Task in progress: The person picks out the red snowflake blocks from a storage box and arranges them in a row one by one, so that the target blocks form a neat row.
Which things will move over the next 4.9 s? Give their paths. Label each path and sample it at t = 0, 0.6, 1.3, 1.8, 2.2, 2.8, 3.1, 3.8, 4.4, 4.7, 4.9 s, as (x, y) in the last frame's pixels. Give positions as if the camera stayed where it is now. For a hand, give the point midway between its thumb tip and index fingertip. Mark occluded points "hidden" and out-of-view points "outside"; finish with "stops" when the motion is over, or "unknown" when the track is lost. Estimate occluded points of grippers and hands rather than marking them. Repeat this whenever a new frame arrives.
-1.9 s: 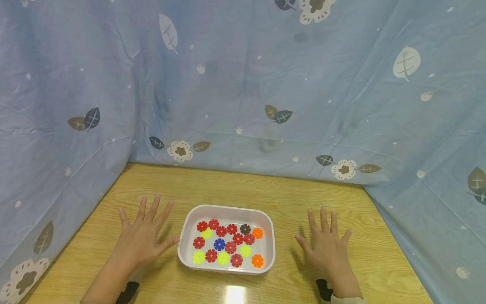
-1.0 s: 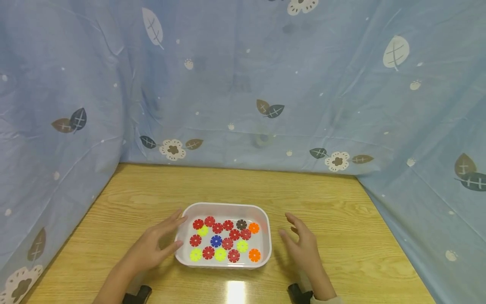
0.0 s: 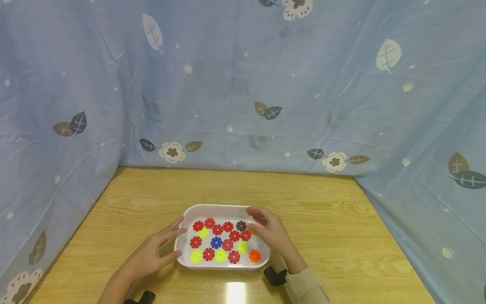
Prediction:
red snowflake block: (245, 235) (245, 235) (245, 235) (244, 236) (243, 234) (242, 227) (253, 219) (283, 203) (276, 198) stops
right hand: (248, 219) (242, 227) (245, 234) (244, 238) (243, 238) (242, 229) (254, 220) (284, 202) (278, 198) stops

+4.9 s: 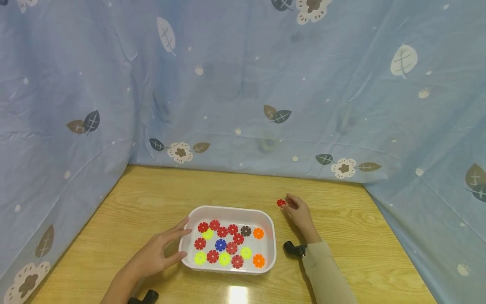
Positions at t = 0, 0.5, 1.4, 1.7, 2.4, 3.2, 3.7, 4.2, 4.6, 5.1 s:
red snowflake block: (237, 261) (237, 261) (237, 261) (237, 261) (237, 261) (235, 263) (233, 260) (240, 241) (257, 226) (286, 207)
right hand: (287, 201) (276, 211) (233, 251) (234, 259) (238, 265) (234, 269) (232, 260) (242, 241) (259, 225) (289, 207)

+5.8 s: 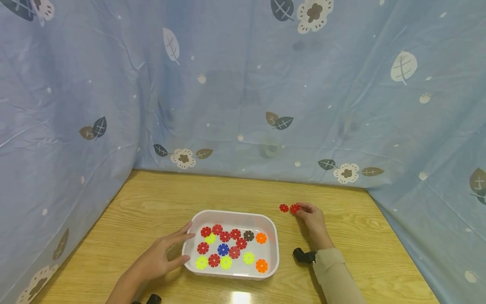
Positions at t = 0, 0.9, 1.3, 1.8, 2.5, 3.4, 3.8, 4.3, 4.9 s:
right hand: (299, 209) (299, 208) (299, 208) (280, 216) (244, 227) (242, 244) stops

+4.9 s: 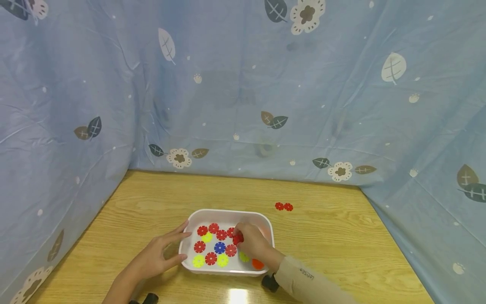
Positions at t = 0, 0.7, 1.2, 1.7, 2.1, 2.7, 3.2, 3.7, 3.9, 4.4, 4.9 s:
red snowflake block: (238, 239) (233, 231) (255, 214) (284, 205) (295, 205) stops
right hand: (237, 244) (235, 233) (258, 215) (288, 205) (299, 206) (302, 208) (302, 208) (302, 207) (297, 208) (270, 219) (242, 227)

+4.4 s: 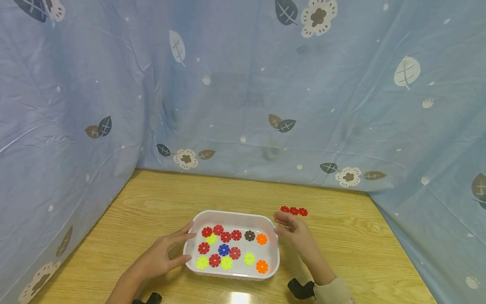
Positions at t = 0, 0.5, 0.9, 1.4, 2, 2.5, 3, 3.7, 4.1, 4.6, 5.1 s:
red snowflake block: (235, 253) (235, 253) (235, 253) (235, 253) (235, 253) (235, 252) (235, 248) (273, 216) (292, 212) (311, 209) (314, 213)
right hand: (276, 223) (247, 230) (233, 239) (233, 252) (235, 258) (233, 258) (234, 250) (274, 217) (294, 212) (314, 210) (318, 214)

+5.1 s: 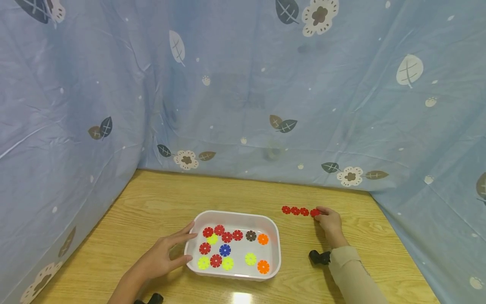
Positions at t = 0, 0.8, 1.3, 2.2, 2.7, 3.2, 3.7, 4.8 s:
right hand: (319, 214) (316, 213) (292, 220) (240, 226) (236, 233) (237, 235) (235, 237) (232, 238)

